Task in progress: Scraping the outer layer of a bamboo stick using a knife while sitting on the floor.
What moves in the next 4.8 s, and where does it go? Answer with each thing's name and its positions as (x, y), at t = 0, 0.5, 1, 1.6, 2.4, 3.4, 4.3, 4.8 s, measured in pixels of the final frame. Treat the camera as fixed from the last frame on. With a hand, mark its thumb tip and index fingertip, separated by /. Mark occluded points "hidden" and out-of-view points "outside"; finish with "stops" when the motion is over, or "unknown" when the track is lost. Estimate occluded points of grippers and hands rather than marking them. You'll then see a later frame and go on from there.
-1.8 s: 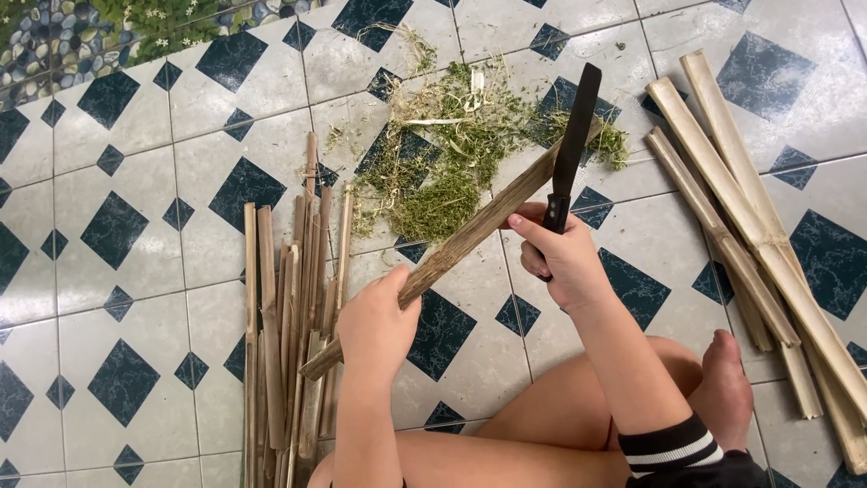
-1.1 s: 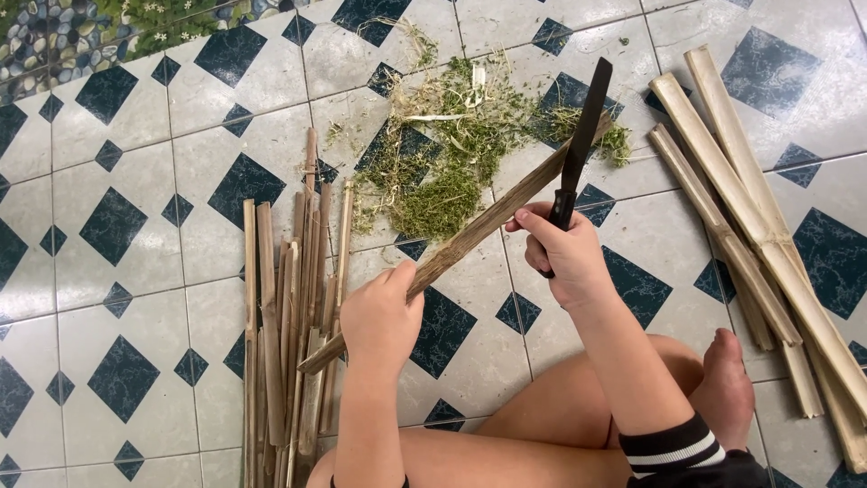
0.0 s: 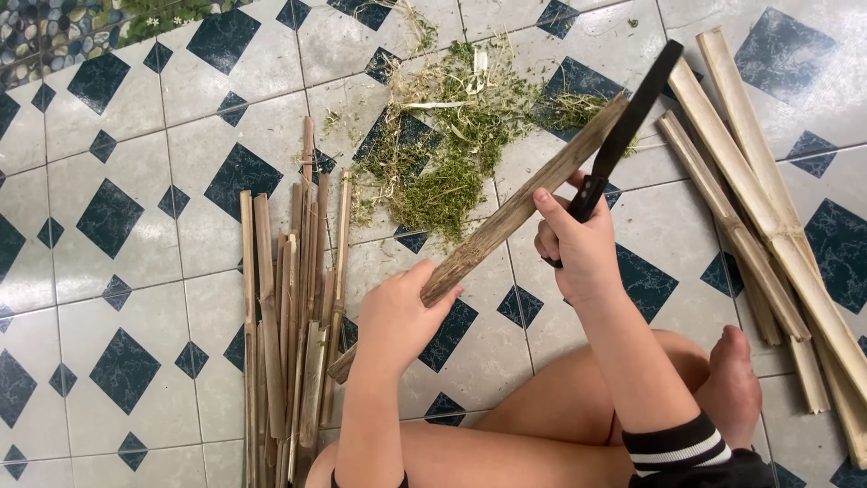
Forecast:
flat brown bamboo strip: (488, 236) (468, 261) (469, 263) (428, 263) (446, 255) (457, 252) (464, 255) (464, 255)
black-handled knife: (612, 152) (521, 186) (520, 194) (465, 238) (480, 251) (491, 248) stops
left hand: (462, 294)/(438, 297) (481, 275)/(461, 266) (468, 275)/(477, 283) (455, 266)/(436, 257) (462, 252)/(448, 252) (475, 251)/(465, 256) stops
right hand: (544, 194)/(559, 181) (487, 235)/(501, 241) (495, 235)/(499, 240) (483, 262)/(500, 252) (508, 269)/(519, 283) (523, 243)/(533, 263) (524, 238)/(537, 260) (531, 232)/(539, 257)

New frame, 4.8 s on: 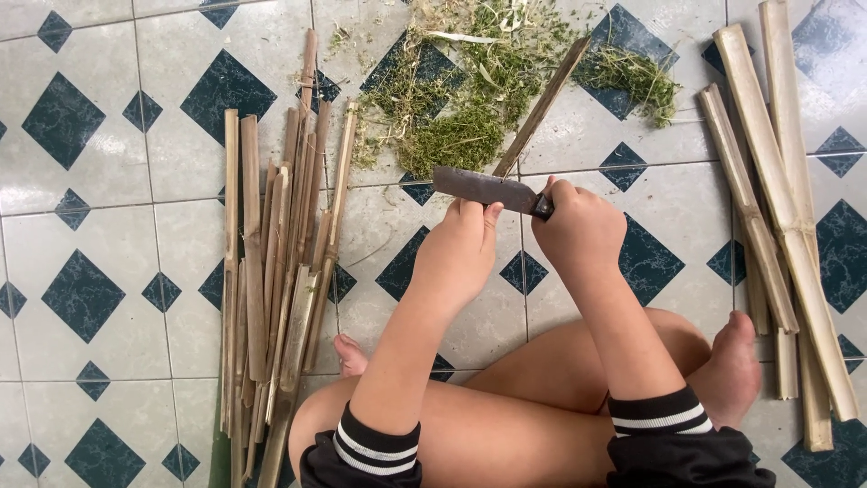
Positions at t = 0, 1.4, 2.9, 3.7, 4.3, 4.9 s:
flat brown bamboo strip: (480, 206) (474, 191) (468, 202) (469, 201) (466, 209) (455, 225)
black-handled knife: (509, 195) (490, 185) (493, 184) (486, 190) (494, 179) (486, 189)
left hand: (495, 207)/(483, 204) (468, 195)/(480, 212) (478, 202)/(478, 194) (476, 207)/(482, 205) (485, 208)/(480, 212) (472, 213)/(465, 233)
right hand: (552, 184)/(556, 213) (511, 206)/(536, 198) (511, 205)/(531, 198) (504, 212)/(521, 204) (509, 203)/(526, 200) (501, 210)/(523, 215)

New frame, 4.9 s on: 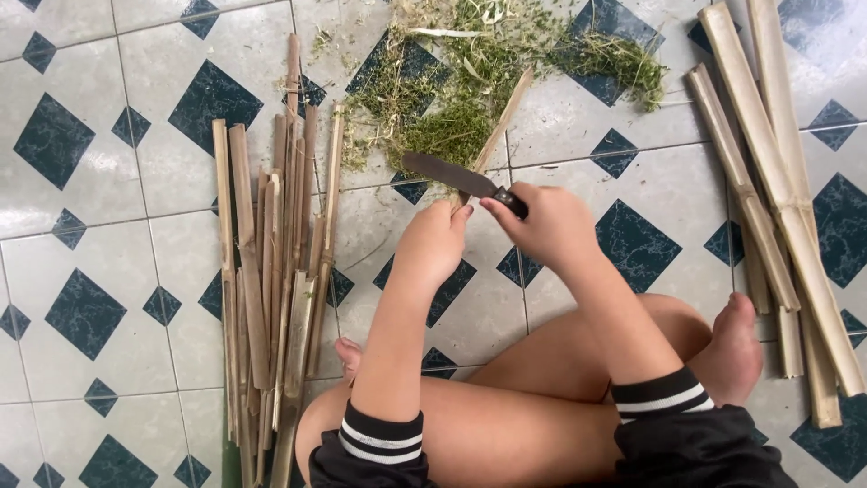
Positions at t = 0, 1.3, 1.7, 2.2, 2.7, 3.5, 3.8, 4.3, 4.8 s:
flat brown bamboo strip: (448, 224) (422, 256) (429, 258) (429, 258) (424, 265) (421, 268) (419, 271) (421, 260) (413, 276)
black-handled knife: (477, 186) (480, 199) (480, 204) (482, 201) (498, 190) (474, 214) (477, 212) (483, 203) (531, 176)
left hand: (464, 210)/(459, 230) (451, 233)/(434, 261) (452, 241)/(438, 263) (448, 242)/(436, 268) (446, 251)/(432, 278) (439, 249)/(425, 275) (440, 251)/(425, 274) (437, 248)/(428, 277) (436, 257)/(422, 284)
right hand: (493, 206)/(515, 210) (501, 206)/(517, 228) (507, 201)/(522, 242) (517, 199)/(527, 233) (535, 205)/(542, 218) (508, 221)/(519, 239) (505, 211)/(520, 239) (511, 199)/(523, 230) (555, 180)/(568, 216)

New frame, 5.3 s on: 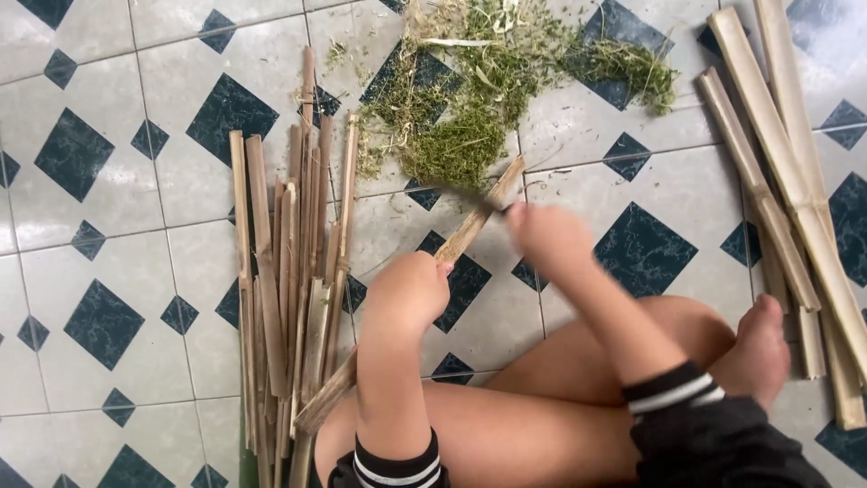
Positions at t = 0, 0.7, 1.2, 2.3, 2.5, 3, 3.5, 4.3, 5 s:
flat brown bamboo strip: (421, 283) (417, 289) (415, 286) (407, 290) (411, 287) (405, 287) (400, 284) (401, 279) (393, 288)
black-handled knife: (490, 205) (510, 191) (506, 186) (529, 176) (492, 203) (458, 234) (500, 190) (492, 189) (466, 212)
left hand: (442, 264)/(430, 288) (440, 270)/(429, 299) (439, 269)/(429, 294) (428, 270)/(419, 295) (432, 268)/(418, 292) (432, 261)/(418, 281) (429, 260)/(419, 283) (429, 258)/(420, 279) (422, 261)/(416, 278)
right hand: (522, 230)/(527, 222) (543, 196)/(553, 223) (537, 195)/(548, 217) (556, 179)/(568, 211) (519, 202)/(530, 235) (487, 233)/(497, 256) (522, 200)/(534, 227) (520, 212)/(528, 210) (494, 214)/(500, 246)

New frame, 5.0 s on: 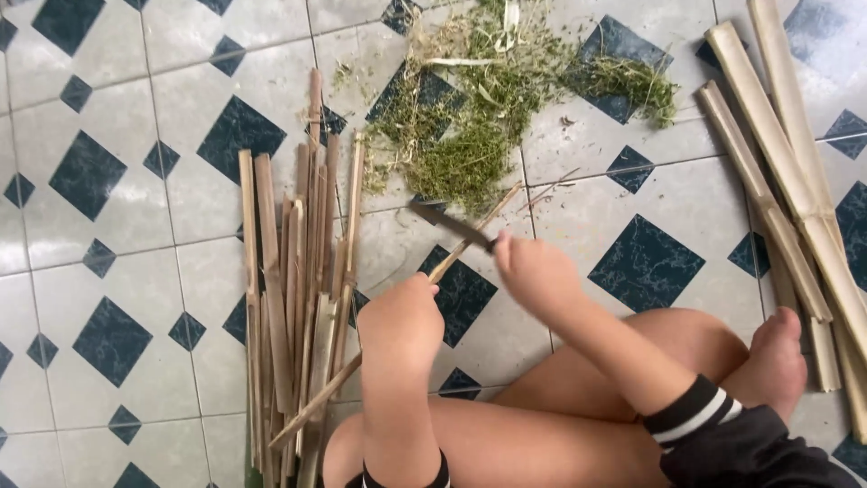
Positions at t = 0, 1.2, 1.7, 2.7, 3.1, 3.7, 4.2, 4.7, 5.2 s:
flat brown bamboo strip: (404, 309) (400, 319) (395, 318) (389, 319) (383, 298) (462, 300) (514, 334) (564, 284) (620, 257)
black-handled knife: (475, 237) (456, 258) (485, 227) (505, 210) (610, 173) (696, 206) (752, 230) outside outside
left hand: (432, 283)/(426, 299) (417, 304)/(424, 307) (421, 300)/(421, 312) (411, 298)/(414, 305) (403, 283)/(388, 316) (454, 324)/(447, 288) (471, 325)/(492, 314) (450, 310)/(442, 303) (436, 295)/(425, 275)
right hand: (503, 239)/(509, 271) (485, 257)/(499, 282) (513, 232)/(525, 244) (535, 218)/(542, 233) (603, 179)/(589, 211) (661, 251)/(644, 275) (708, 253)/(688, 273) (797, 205)/(822, 181) (835, 206)/outside

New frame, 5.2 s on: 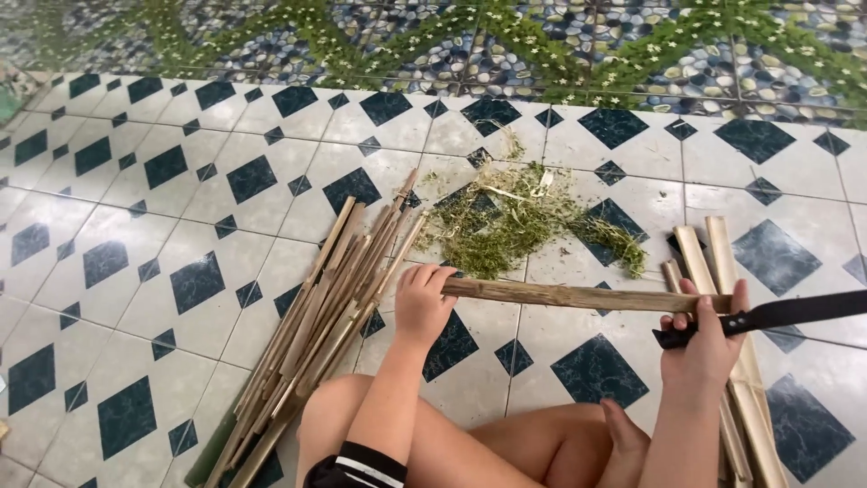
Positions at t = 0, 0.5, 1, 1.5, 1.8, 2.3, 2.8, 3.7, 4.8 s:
flat brown bamboo strip: (576, 297) (578, 295) (594, 290) (590, 277) (591, 278) (592, 278) (610, 286) (620, 291) (612, 294)
black-handled knife: (765, 317) (744, 313) (681, 300) (650, 288) (663, 298) (666, 305) (663, 303) stops
left hand: (455, 290)/(454, 270) (459, 299)/(457, 283) (479, 308)/(460, 305) (466, 305)/(468, 291) (459, 295)/(459, 280) (473, 284)/(470, 260) (472, 287)/(468, 279) (459, 307)/(463, 302) (481, 314)/(453, 307)
right hand: (706, 301)/(749, 281) (721, 294)/(720, 293) (652, 281)/(648, 273) (619, 279)/(624, 288) (644, 278)/(638, 289) (654, 284)/(641, 286) (672, 276)/(655, 271) (652, 281)/(660, 274) (641, 286)/(649, 272)

